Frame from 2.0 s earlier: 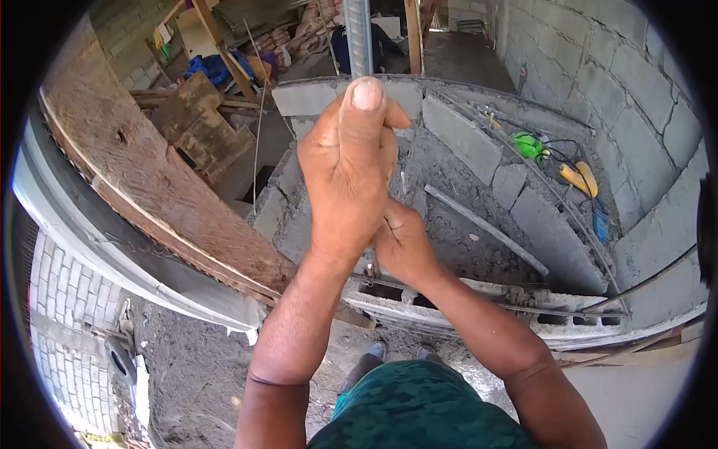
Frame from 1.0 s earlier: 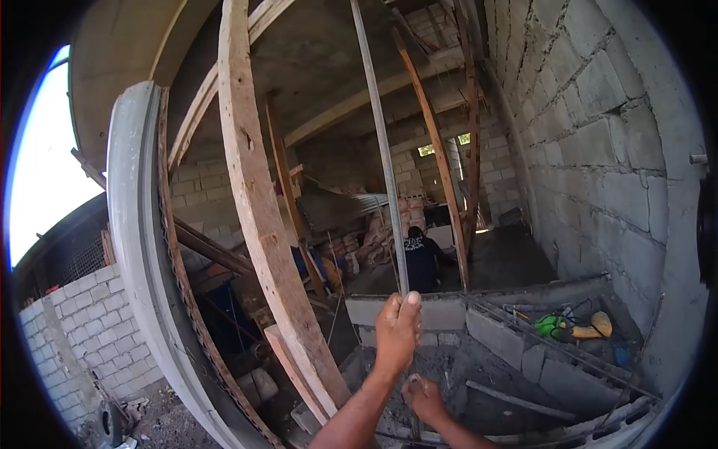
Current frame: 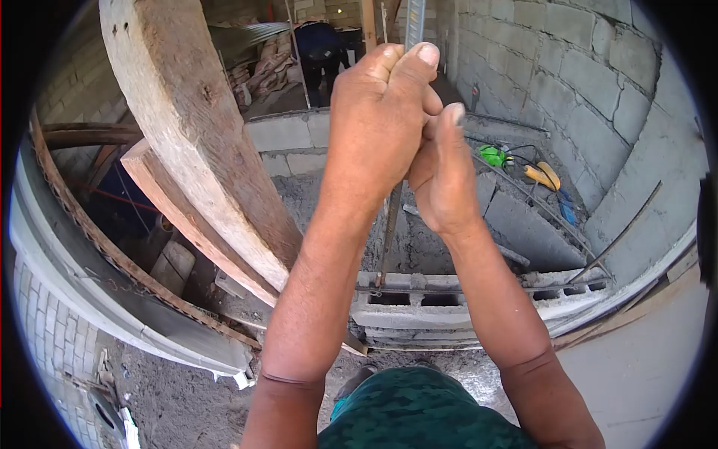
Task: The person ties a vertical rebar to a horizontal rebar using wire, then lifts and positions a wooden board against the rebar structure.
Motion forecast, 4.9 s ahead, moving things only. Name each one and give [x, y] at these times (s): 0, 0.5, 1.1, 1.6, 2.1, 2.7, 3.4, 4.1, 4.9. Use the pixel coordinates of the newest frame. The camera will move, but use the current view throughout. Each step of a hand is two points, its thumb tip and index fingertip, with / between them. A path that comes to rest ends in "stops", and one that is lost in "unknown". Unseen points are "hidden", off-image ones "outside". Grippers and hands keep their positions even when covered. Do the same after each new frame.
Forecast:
long ribbed steel rebar: [406, 118] [416, 131] outside hidden outside outside [404, 117] [397, 129] [404, 78]
left hand: [436, 53]/[433, 83] [173, 398]/[199, 399] [369, 249]/[386, 239] [410, 267]/[419, 260] unknown
right hand: [465, 102]/[388, 100] [450, 46]/[416, 93] [399, 34]/[376, 84] [400, 38]/[370, 84] unknown

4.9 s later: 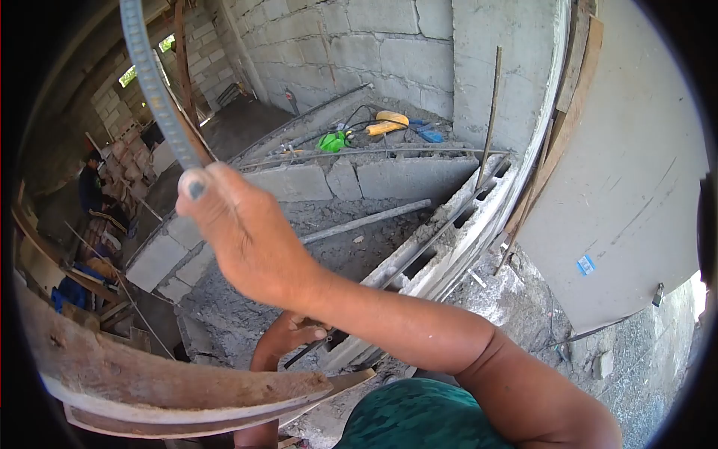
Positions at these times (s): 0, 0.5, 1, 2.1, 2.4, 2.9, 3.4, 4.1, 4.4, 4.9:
long ribbed steel rebar: [188, 157] [184, 229] hidden [258, 226] [256, 223] [212, 270] [199, 270] [236, 228] [259, 229] [269, 234]
thin folded tie wire: hidden hidden hidden hidden hidden hidden hidden [282, 248] [344, 270] [318, 257]
left hand: [324, 335]/[328, 311] [206, 347]/[209, 342] unknown
right hand: [196, 178]/[201, 216] [254, 257]/[248, 245] unknown

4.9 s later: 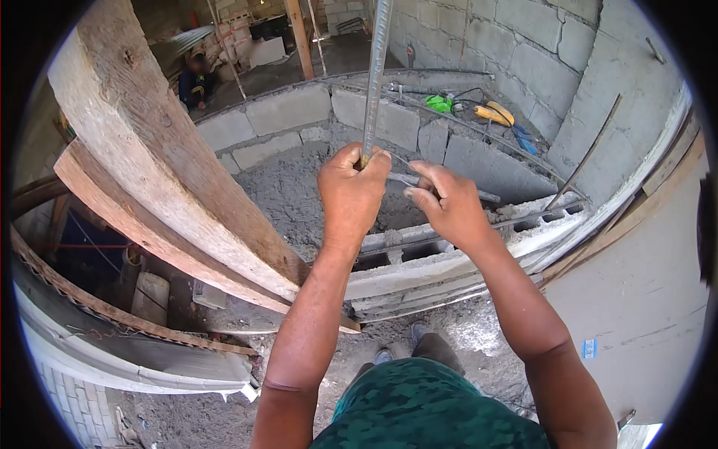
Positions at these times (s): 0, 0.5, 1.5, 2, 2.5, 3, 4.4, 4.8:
long ribbed steel rebar: [370, 123] [371, 127] [357, 59] [269, 83] [316, 102] [322, 83] [349, 88] [359, 73]
thin folded tie wire: [402, 168] [393, 181] [379, 37] [263, 8] hidden hidden hidden hidden
left hand: [383, 155]/[383, 157] [394, 153]/[389, 153] [353, 72]/[372, 96] [328, 131]/[310, 124] [312, 106]/[339, 123] [323, 95]/[353, 118] [344, 97]/[363, 112] [346, 76]/[375, 104]
right hand: [408, 195]/[408, 171] [392, 184]/[395, 189] [385, 10]/[359, 22] [268, 32]/[258, 50] [307, 7]/[277, 33] outside/[285, 17] [349, 2]/[320, 21] outside/[328, 5]

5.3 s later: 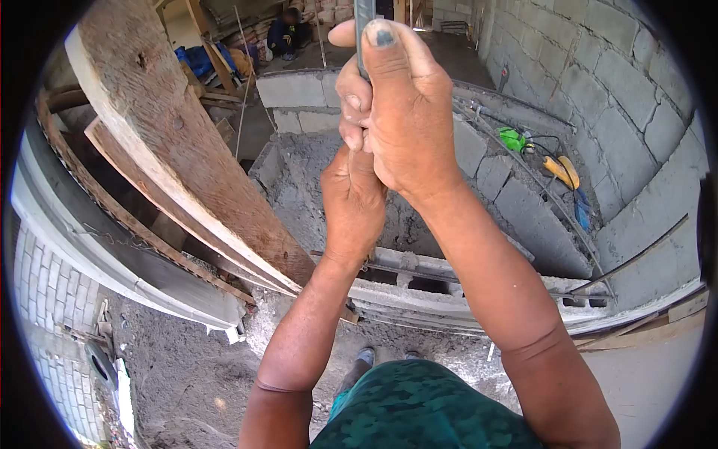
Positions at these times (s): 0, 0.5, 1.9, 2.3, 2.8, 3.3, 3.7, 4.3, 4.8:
long ribbed steel rebar: [368, 118] [361, 120] [364, 142] [395, 150] [390, 135] [381, 149] [380, 151] [383, 147] [377, 143]
thin folded tie wire: hidden hidden hidden hidden [473, 74] [407, 234] [389, 229] [392, 219] [405, 207]
left hand: [361, 133]/[389, 153] [357, 150]/[379, 152] [357, 156]/[382, 188] [381, 187]/[398, 207] [400, 231]/[394, 233] [395, 241]/[381, 242] [386, 245]/[377, 240] [384, 243]/[373, 237] [385, 240]/[375, 233]
right hand: [376, 24]/[335, 43] [367, 34]/[325, 50] [368, 29]/[328, 59] [421, 80]/[377, 101] [469, 126]/[453, 113] [427, 233]/[421, 229] [405, 222]/[399, 219] [407, 213]/[409, 212] [422, 220]/[425, 222]

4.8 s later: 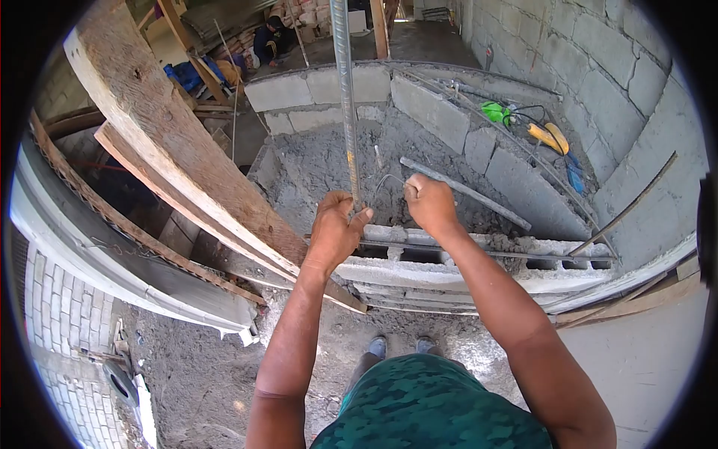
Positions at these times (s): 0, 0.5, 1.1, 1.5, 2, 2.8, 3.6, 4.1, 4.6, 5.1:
long ribbed steel rebar: [349, 123] [345, 128] [344, 132] [342, 126] [346, 120] [318, 122] [320, 116] [333, 117] [330, 110] [353, 126]
thin folded tie wire: [384, 180] [357, 215] [356, 222] [359, 229] [357, 229] [360, 233] [361, 233] [369, 224] [363, 230] [365, 233]
left hand: [366, 212]/[357, 207] [362, 228]/[362, 213] [359, 232]/[362, 210] [353, 247]/[355, 213] [355, 253]/[356, 215] [363, 243]/[365, 225] [369, 248]/[364, 220] [368, 244]/[363, 220] [369, 245]/[365, 215] [365, 241]/[361, 220]
right hand: [403, 191]/[406, 193] [373, 207]/[370, 207] [370, 215]/[367, 214] [363, 217]/[359, 215] [355, 215]/[353, 208] [357, 211]/[356, 210] [352, 212]/[356, 204] [376, 225]/[379, 218] [366, 218]/[362, 213] [376, 231]/[378, 228]

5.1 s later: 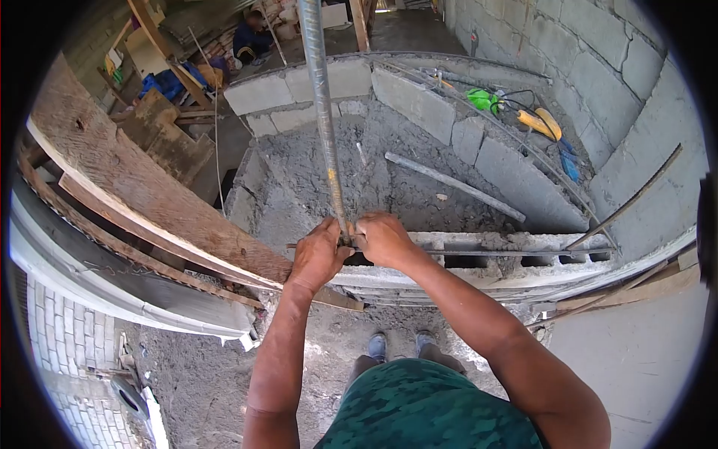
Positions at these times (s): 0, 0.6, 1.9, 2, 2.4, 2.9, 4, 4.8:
long ribbed steel rebar: [326, 129] [327, 123] [299, 134] [298, 130] [315, 133] [274, 89] hidden [283, 278]
left hand: [348, 251]/[342, 228] [353, 236]/[348, 226] [330, 151]/[333, 171] [329, 151]/[332, 173] [342, 178]/[342, 190] [350, 221]/[344, 230] [356, 206]/[353, 206] [348, 218]/[350, 220]
right hand: [359, 237]/[361, 234] [356, 257]/[362, 238] [355, 254]/[358, 243] [354, 253]/[357, 245] [349, 260]/[350, 257] [359, 256]/[367, 248] [453, 73]/[458, 74] [458, 84]/[462, 83]

